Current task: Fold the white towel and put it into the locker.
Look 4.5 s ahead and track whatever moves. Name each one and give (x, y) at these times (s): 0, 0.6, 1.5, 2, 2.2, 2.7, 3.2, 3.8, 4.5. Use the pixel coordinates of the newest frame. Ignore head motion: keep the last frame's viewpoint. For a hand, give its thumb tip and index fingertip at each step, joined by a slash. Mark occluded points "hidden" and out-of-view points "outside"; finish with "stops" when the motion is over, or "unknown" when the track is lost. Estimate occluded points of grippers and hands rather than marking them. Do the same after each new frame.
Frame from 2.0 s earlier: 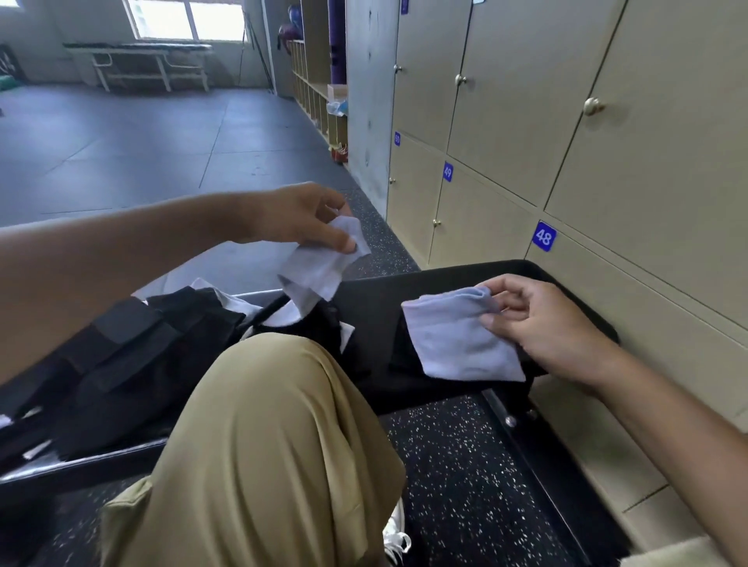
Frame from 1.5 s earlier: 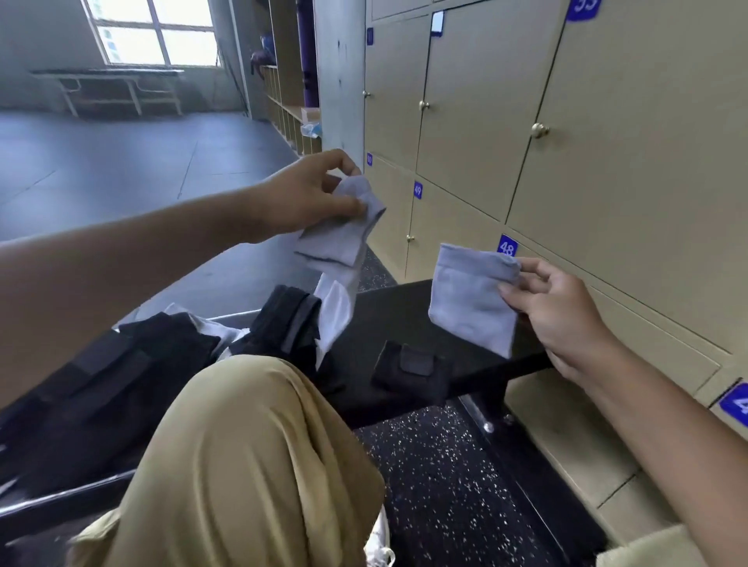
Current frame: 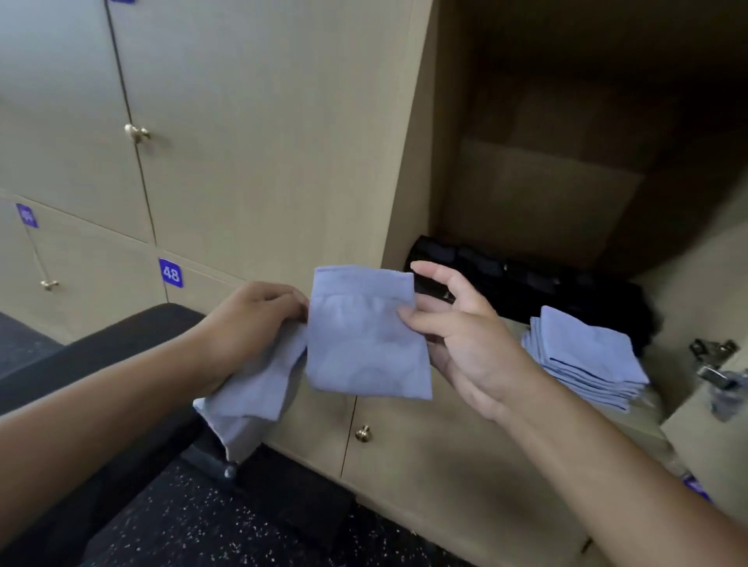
white folded towel: (367, 333) (432, 382) (456, 337) (591, 313) (616, 309) (590, 324) (593, 331) (578, 330) (598, 340)
white towel with dark thread: (251, 395) (324, 438) (354, 430) (387, 441) (383, 439) (384, 438) (386, 437) (383, 433) (355, 374)
left hand: (298, 308)/(314, 333) (415, 352)/(402, 373) (426, 321)/(387, 348) (475, 356)/(445, 367) (470, 364)/(443, 374) (465, 366)/(443, 375) (467, 368)/(446, 376) (462, 363)/(441, 372) (394, 275)/(385, 298)
right hand: (398, 310)/(407, 267) (431, 325)/(432, 313) (492, 351)/(469, 318) (598, 306)/(605, 287) (620, 302)/(629, 282) (597, 325)/(600, 305) (598, 340)/(597, 319) (571, 321)/(575, 309) (385, 376)/(389, 367)

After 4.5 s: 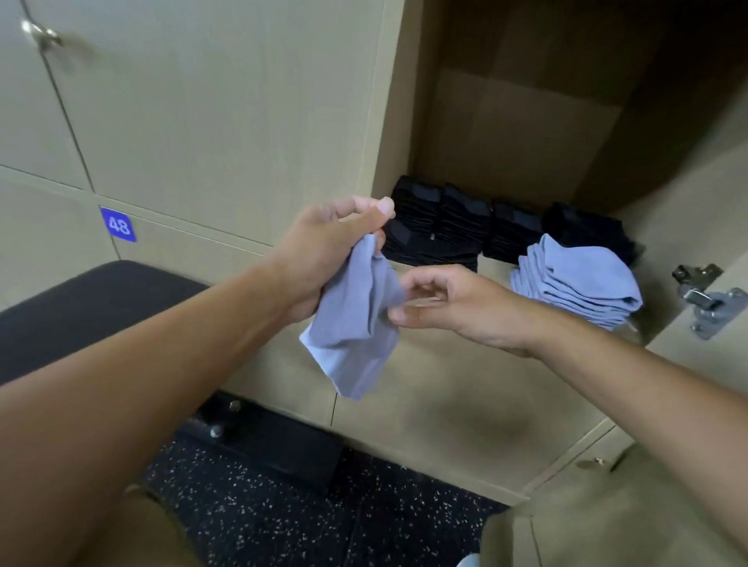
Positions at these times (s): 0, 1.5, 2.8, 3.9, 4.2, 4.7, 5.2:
white towel with dark thread: (354, 318) (339, 311) (382, 294) (435, 271) (414, 288) (445, 301) (550, 243)
left hand: (392, 206)/(384, 232) (287, 269)/(291, 278) (340, 243)/(347, 253) (390, 253)/(368, 234) (383, 240)/(366, 220) (421, 273)/(402, 256) (463, 301)/(446, 286)
right hand: (387, 317)/(388, 310) (412, 272)/(407, 283) (431, 246)/(410, 244) (450, 257)/(479, 243) (431, 268)/(460, 245) (463, 281)/(444, 257) (560, 245)/(562, 204)

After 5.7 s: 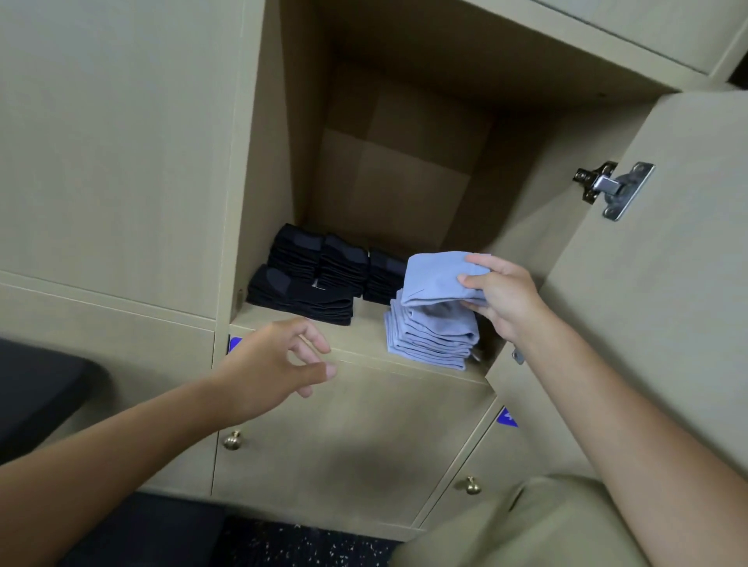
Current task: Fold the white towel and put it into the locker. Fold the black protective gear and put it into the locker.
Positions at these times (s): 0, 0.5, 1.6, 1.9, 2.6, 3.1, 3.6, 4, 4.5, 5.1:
white towel with dark thread: (444, 278) (439, 297) (446, 309) stops
black wrist guard: hidden hidden hidden hidden outside outside outside outside (168, 352) (263, 345)
black wrist guard: hidden hidden hidden hidden outside outside outside outside (1, 373) (170, 346)
left hand: (340, 367)/(328, 353) (335, 369)/(327, 358) (246, 369)/(238, 358) (149, 352)/(139, 342) outside outside outside outside (34, 347)/(38, 348) (171, 324)/(185, 333)
right hand: (457, 279)/(462, 256) (452, 299)/(454, 280) (380, 292)/(388, 276) (297, 297)/(298, 288) outside outside outside (23, 476)/outside (205, 340)/(193, 331) (291, 307)/(273, 309)

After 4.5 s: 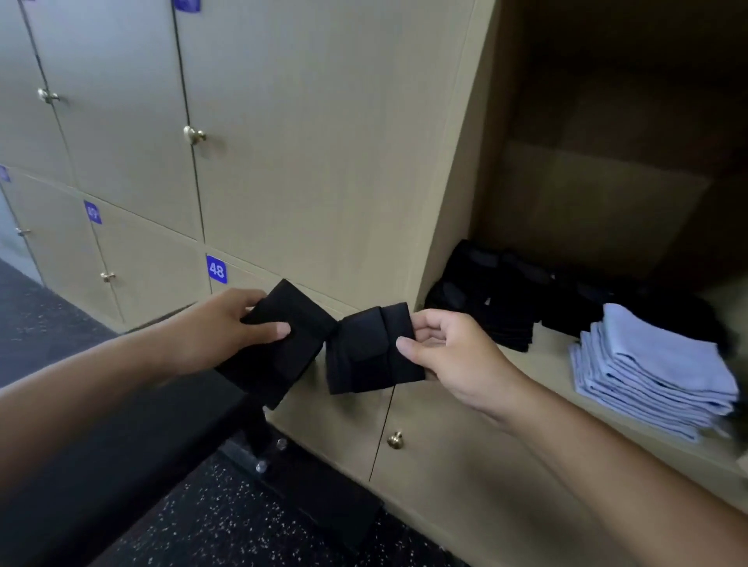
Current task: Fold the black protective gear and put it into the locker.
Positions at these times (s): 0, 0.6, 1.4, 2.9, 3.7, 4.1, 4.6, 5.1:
black wrist guard: (374, 348) (448, 357) (451, 317) (482, 246) stops
black wrist guard: (276, 343) (372, 343) (413, 326) (389, 322) (407, 343) (424, 322) (431, 335) (479, 306)
left hand: (290, 327)/(290, 328) (371, 324)/(380, 333) (427, 305)/(431, 315) (399, 309)/(404, 313) (414, 323)/(406, 315) (408, 326)/(394, 329) (415, 328)/(401, 321) (409, 321)/(403, 327)
right hand: (399, 343)/(390, 333) (476, 323)/(456, 323) (477, 324)/(476, 306) (503, 243)/(504, 239) (428, 329)/(425, 310) (446, 330)/(443, 317) (455, 328)/(445, 322) (497, 317)/(488, 293)

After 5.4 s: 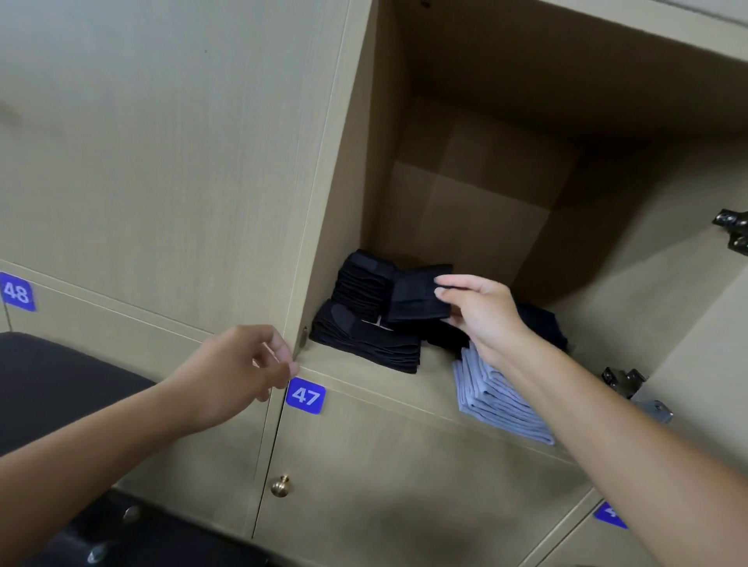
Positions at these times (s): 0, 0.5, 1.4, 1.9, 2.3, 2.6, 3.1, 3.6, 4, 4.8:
black wrist guard: (418, 295) (416, 277) (406, 280) (412, 287) hidden hidden hidden hidden hidden hidden
left hand: (294, 367)/(290, 371) (282, 373)/(287, 377) (275, 367)/(272, 371) (221, 371)/(206, 371) outside outside unknown
right hand: (437, 294)/(433, 280) (435, 287)/(428, 270) (412, 280)/(409, 278) (289, 366)/(280, 361) (131, 443)/(127, 440) outside unknown

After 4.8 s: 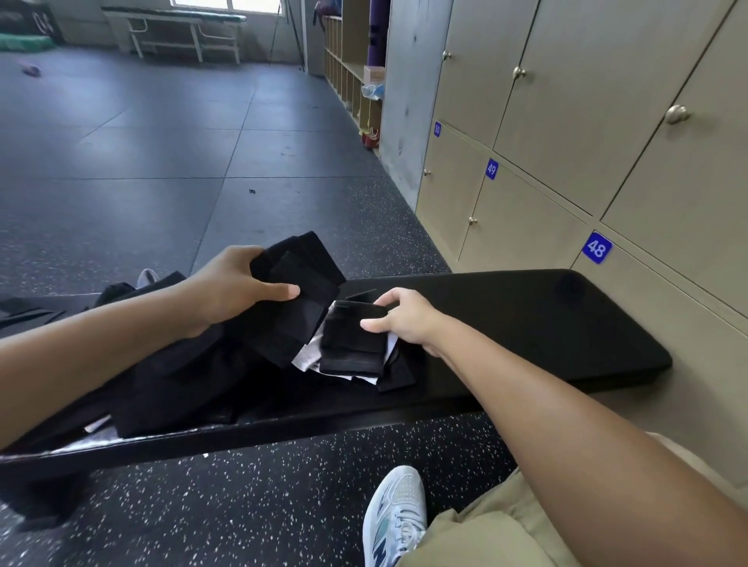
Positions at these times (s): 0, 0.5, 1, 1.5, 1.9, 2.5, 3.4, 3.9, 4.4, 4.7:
bunch of black protective wraps: (286, 298) (302, 283) (387, 286) (496, 277) (540, 274) (630, 335) outside outside outside outside
black wrist guard: (354, 339) (401, 295) (523, 283) (615, 313) (652, 261) outside outside outside outside outside
white folded towel: (372, 365) (396, 330) (511, 313) (607, 344) (736, 333) stops
black protective wrap: (396, 372) (465, 376) (538, 381) (616, 387) (644, 401) (644, 401) hidden hidden hidden hidden
left hand: (300, 291)/(295, 279) (317, 274)/(310, 259) (401, 283)/(394, 269) (516, 267)/(506, 251) (566, 265)/(550, 243) (664, 324)/(645, 311) outside outside outside outside
right hand: (359, 324)/(373, 310) (420, 268)/(431, 262) (548, 264)/(557, 263) (635, 289)/(641, 297) (672, 256)/(667, 269) outside outside outside outside outside

